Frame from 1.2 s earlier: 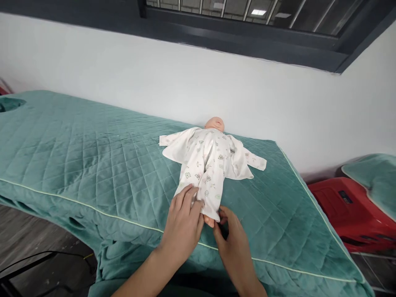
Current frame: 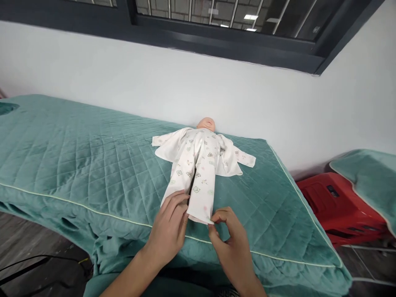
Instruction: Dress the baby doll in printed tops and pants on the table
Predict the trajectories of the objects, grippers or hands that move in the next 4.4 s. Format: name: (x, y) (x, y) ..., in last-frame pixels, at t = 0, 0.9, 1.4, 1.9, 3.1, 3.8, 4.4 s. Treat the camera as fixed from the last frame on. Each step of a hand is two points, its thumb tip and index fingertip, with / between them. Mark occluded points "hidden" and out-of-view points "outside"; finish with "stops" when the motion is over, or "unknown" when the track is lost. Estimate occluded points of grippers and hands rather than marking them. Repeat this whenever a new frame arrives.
left hand: (185, 211)/(193, 209) (166, 202)/(169, 196) (159, 210)/(162, 209) (179, 170)/(185, 164) (187, 169)/(191, 168) (165, 155)/(159, 152) (199, 152)/(199, 153)
right hand: (213, 223)/(211, 224) (183, 205)/(179, 205) (188, 218)/(182, 220) (216, 175)/(208, 171) (219, 178)/(208, 177) (239, 167)/(236, 165) (214, 153)/(219, 156)

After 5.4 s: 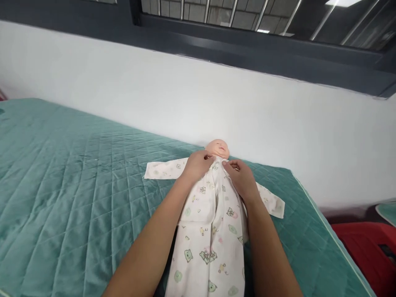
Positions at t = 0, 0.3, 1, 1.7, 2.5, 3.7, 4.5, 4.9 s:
left hand: (213, 158)/(213, 162) (213, 158)/(212, 163) (218, 159)/(218, 161) (216, 162)/(217, 164) (214, 164)/(219, 166) (211, 160)/(220, 162) (211, 168)/(215, 167) (216, 173)/(216, 173)
right hand: (222, 161)/(225, 166) (224, 164)/(227, 167) (224, 160)/(222, 163) (219, 165)/(220, 163) (219, 166)/(220, 167) (218, 173)/(214, 166) (233, 180)/(232, 177) (227, 177)/(230, 179)

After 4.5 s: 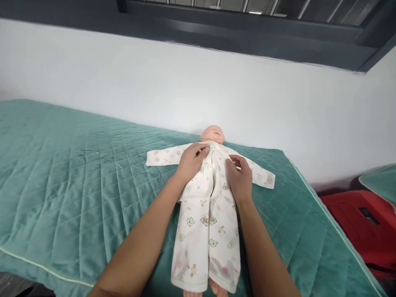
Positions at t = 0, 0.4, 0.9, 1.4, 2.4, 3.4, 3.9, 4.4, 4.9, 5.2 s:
left hand: (207, 149)/(212, 149) (213, 154)/(213, 154) (217, 148)/(218, 151) (214, 155)/(214, 156) (215, 153)/(215, 155) (210, 152)/(216, 146) (217, 146)/(214, 148) (210, 145)/(212, 145) stops
right hand: (229, 158)/(228, 156) (223, 156)/(226, 159) (219, 154)/(221, 155) (219, 157)/(217, 158) (216, 157)/(217, 154) (212, 161)/(215, 152) (217, 155)/(221, 153) (215, 157)/(217, 152) stops

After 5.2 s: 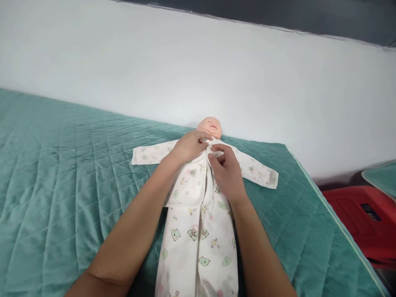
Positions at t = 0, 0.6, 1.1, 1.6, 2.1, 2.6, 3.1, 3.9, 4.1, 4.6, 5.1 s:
left hand: (206, 144)/(212, 141) (207, 142)/(206, 144) (204, 140)/(210, 137) (194, 155)/(204, 152) (207, 171)/(207, 173) (209, 171)/(209, 175) (208, 173)/(210, 173) (209, 173)/(206, 173) (209, 171)/(204, 174) (210, 175)/(207, 180) (202, 177)/(207, 174)
right hand: (211, 154)/(212, 149) (212, 154)/(211, 149) (211, 154)/(211, 150) (217, 157)/(216, 156) (219, 171)/(221, 173) (212, 179)/(215, 181) (215, 173)/(217, 173) (208, 175)/(208, 171) (206, 177)/(207, 171) (204, 180)/(208, 171) (206, 182)/(206, 171)

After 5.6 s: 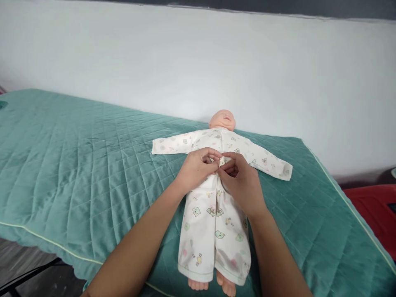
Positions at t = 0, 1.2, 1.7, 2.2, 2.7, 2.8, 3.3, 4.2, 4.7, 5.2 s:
left hand: (216, 165)/(222, 158) (212, 156)/(213, 161) (165, 153)/(163, 141) (149, 150)/(155, 138) (153, 170)/(157, 159) (164, 182)/(168, 171) (184, 188)/(187, 190) (190, 190)/(193, 189) (186, 191)/(191, 191) (177, 204)/(180, 201)
right hand: (220, 169)/(220, 156) (260, 153)/(259, 150) (260, 165)/(269, 154) (275, 177)/(282, 168) (264, 199)/(274, 183) (254, 209)/(261, 187) (250, 193)/(242, 188) (217, 188)/(216, 180) (223, 186)/(216, 184) (231, 229)/(224, 227)

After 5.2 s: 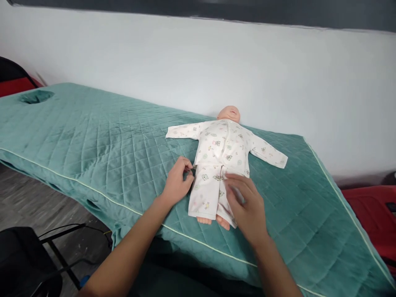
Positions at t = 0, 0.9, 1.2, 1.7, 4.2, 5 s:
left hand: (188, 173)/(191, 170) (186, 219)/(190, 219) (209, 223)/(216, 212) (211, 214)/(216, 212) outside unknown
right hand: (229, 188)/(224, 184) (222, 232)/(213, 228) (239, 233)/(241, 218) (232, 223)/(231, 225) unknown

